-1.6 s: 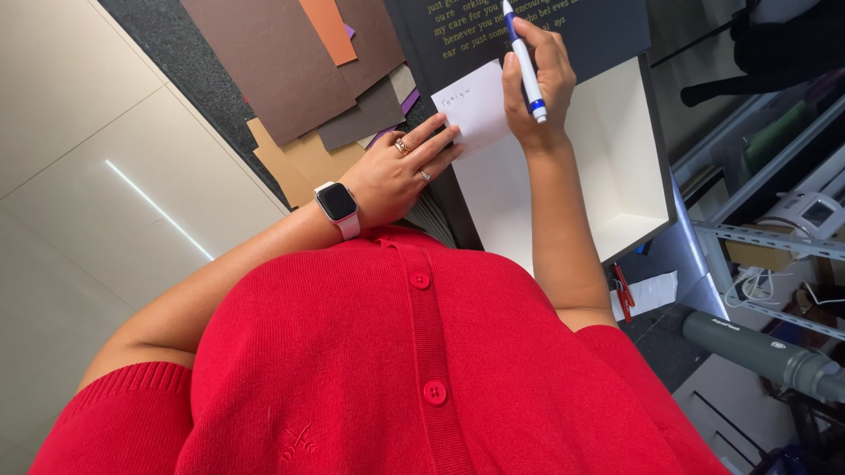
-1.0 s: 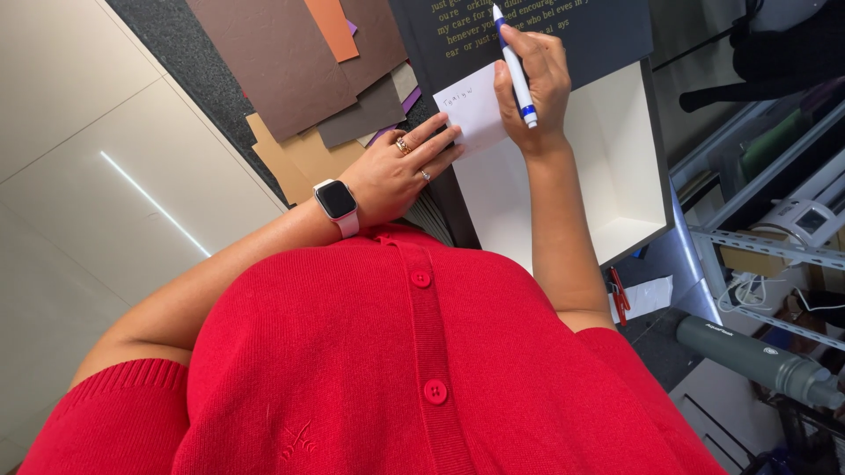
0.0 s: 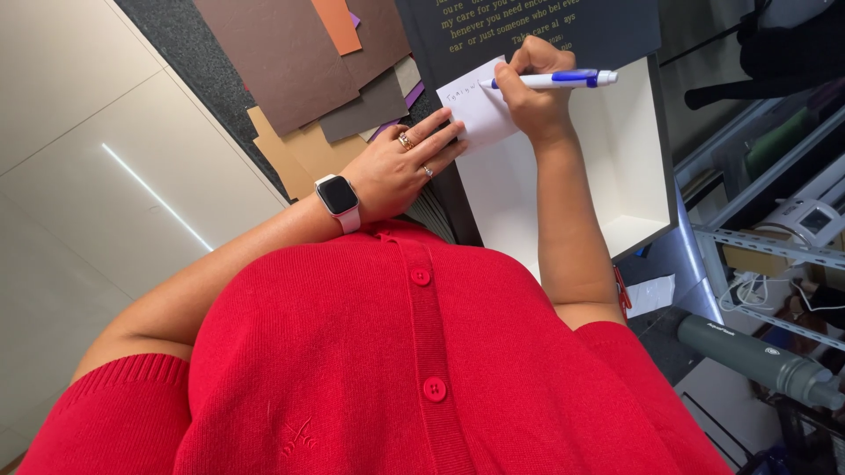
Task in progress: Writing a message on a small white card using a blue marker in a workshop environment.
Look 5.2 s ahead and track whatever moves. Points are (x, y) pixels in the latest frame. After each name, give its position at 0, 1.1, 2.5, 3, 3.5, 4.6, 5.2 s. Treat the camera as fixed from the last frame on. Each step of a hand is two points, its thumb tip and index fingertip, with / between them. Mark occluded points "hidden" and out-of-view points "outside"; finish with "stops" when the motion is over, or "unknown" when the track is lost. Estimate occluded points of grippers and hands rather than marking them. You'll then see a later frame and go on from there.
blue and white marker pen: (551, 80) (565, 65) (565, 64) (571, 60) (557, 65) stops
right hand: (501, 62)/(522, 83) (512, 49)/(529, 69) (510, 47)/(530, 67) (517, 44)/(535, 65) (505, 49)/(526, 70) stops

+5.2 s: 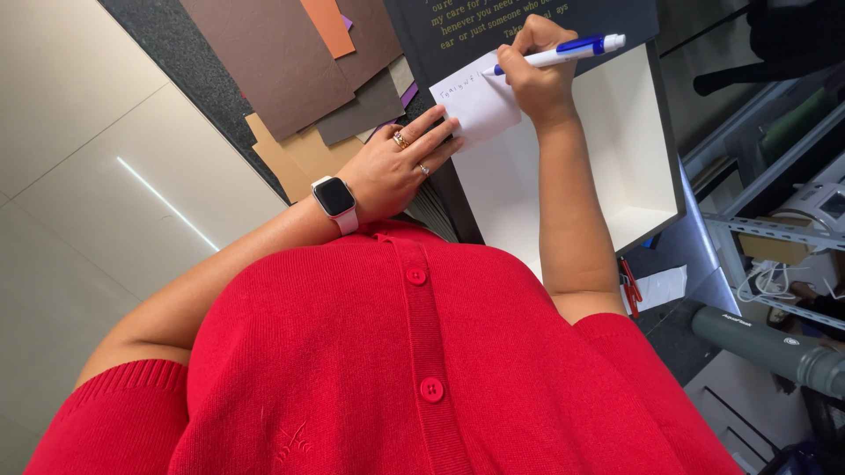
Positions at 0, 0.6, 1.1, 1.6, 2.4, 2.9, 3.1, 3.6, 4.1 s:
blue and white marker pen: (554, 55) (569, 48) (565, 48) (551, 41) (517, 74) stops
right hand: (503, 45)/(523, 64) (525, 16)/(525, 39) (522, 14)/(524, 41) (507, 13)/(516, 15) (496, 63)/(497, 37) stops

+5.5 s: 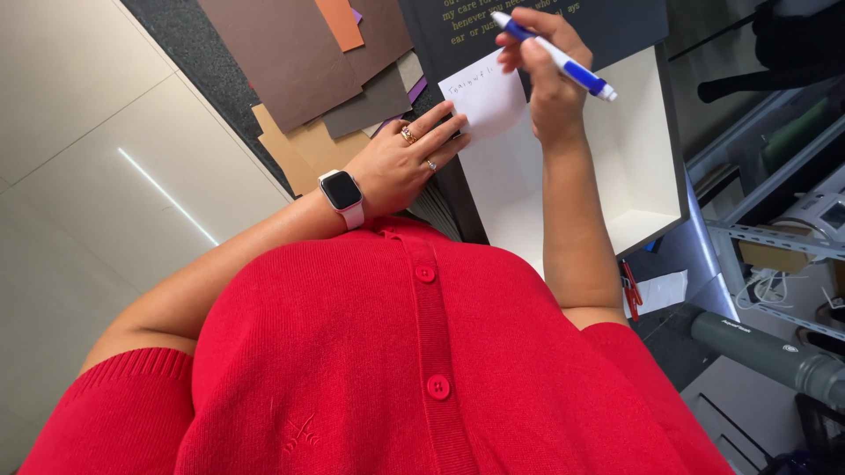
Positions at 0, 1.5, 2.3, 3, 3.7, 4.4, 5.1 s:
blue and white marker pen: (554, 57) (541, 79) (567, 76) (598, 66) (597, 68) (578, 78) (595, 72)
right hand: (525, 44)/(517, 24) (477, 70)/(505, 89) (546, 52)/(555, 35) (584, 37)/(581, 22) (583, 38)/(578, 27) (552, 55)/(559, 38) (577, 45)/(577, 33)

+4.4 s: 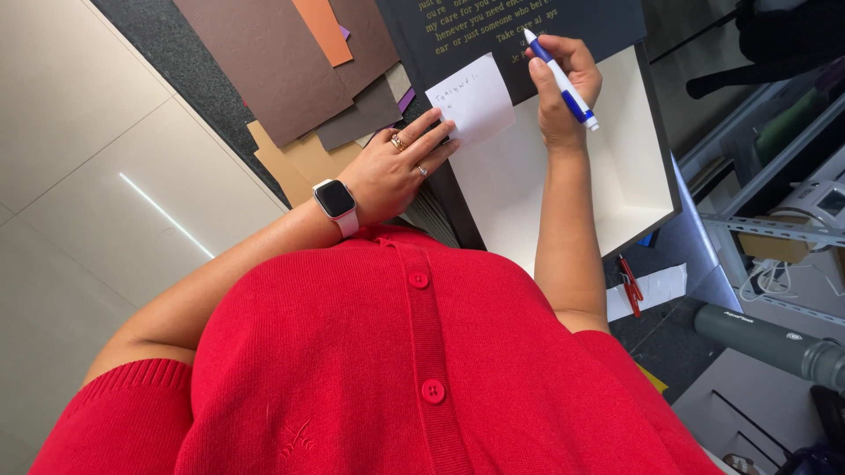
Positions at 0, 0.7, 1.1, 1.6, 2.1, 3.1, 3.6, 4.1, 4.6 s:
blue and white marker pen: (561, 79) (577, 73) (577, 71) (523, 94) (520, 101) (508, 130) (537, 86) (529, 89) (514, 128)
right hand: (535, 59)/(540, 43) (558, 48)/(558, 37) (558, 46)/(559, 31) (466, 81)/(492, 104) (465, 80)/(489, 104) (461, 88)/(484, 115) (478, 71)/(502, 93) (473, 74)/(497, 98) (471, 86)/(492, 110)

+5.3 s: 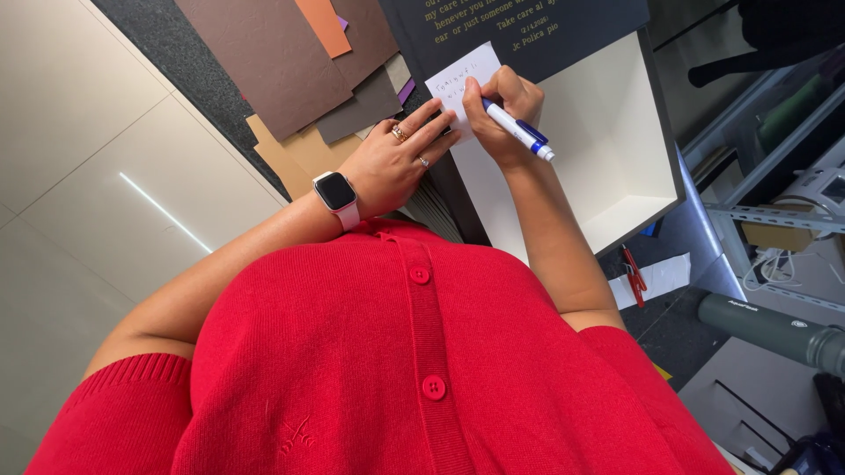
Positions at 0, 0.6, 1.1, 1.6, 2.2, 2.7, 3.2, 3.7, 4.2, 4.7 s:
small white card: (462, 87) (468, 91) (467, 90) (466, 91) (468, 90) (477, 92) (508, 108) (484, 207) (567, 258) (615, 323)
blue and white marker pen: (511, 125) (549, 82) (535, 79) (528, 96) (520, 105) (536, 115) (573, 168) (542, 276) (596, 329) (634, 395)
left hand: (419, 158)/(460, 134) (419, 161)/(457, 133) (420, 160)/(458, 133) (421, 159)/(458, 134) (419, 159)/(458, 133) (426, 170)/(460, 133) (403, 187)/(409, 151) (416, 124)/(412, 87) (422, 136)/(402, 91) (575, 336)/(590, 310)
right hand: (471, 78)/(491, 104) (491, 56)/(511, 79) (482, 61)/(504, 85) (481, 63)/(503, 87) (491, 70)/(492, 64) (505, 88)/(531, 76) (528, 136)/(558, 125) (507, 236)/(533, 229) (578, 288)/(603, 291) (625, 350)/(643, 357)

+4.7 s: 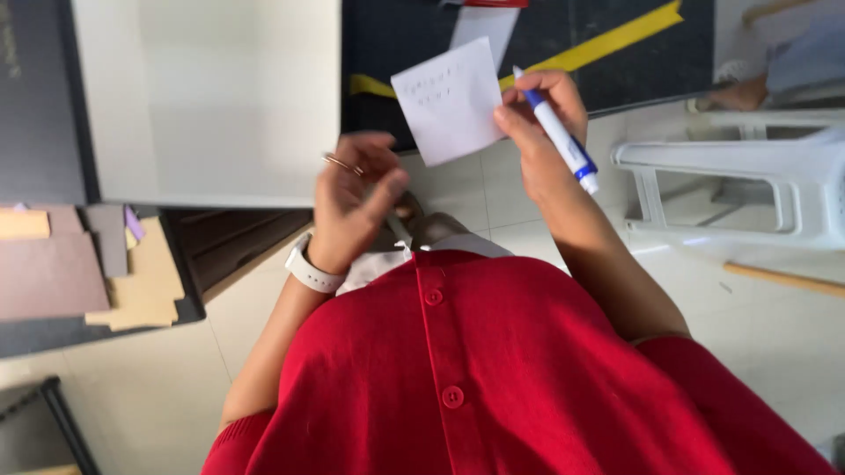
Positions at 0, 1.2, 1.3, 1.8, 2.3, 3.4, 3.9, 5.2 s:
small white card: (450, 102) (844, 54) (839, 23) outside outside outside outside outside
blue and white marker pen: (556, 132) outside outside outside outside outside outside outside
left hand: (404, 178)/(386, 141) (833, 52)/(840, 42) (827, 18)/(833, 10) outside outside outside outside outside
right hand: (494, 107)/(519, 88) outside outside outside outside outside/(843, 90) outside/(844, 82) outside

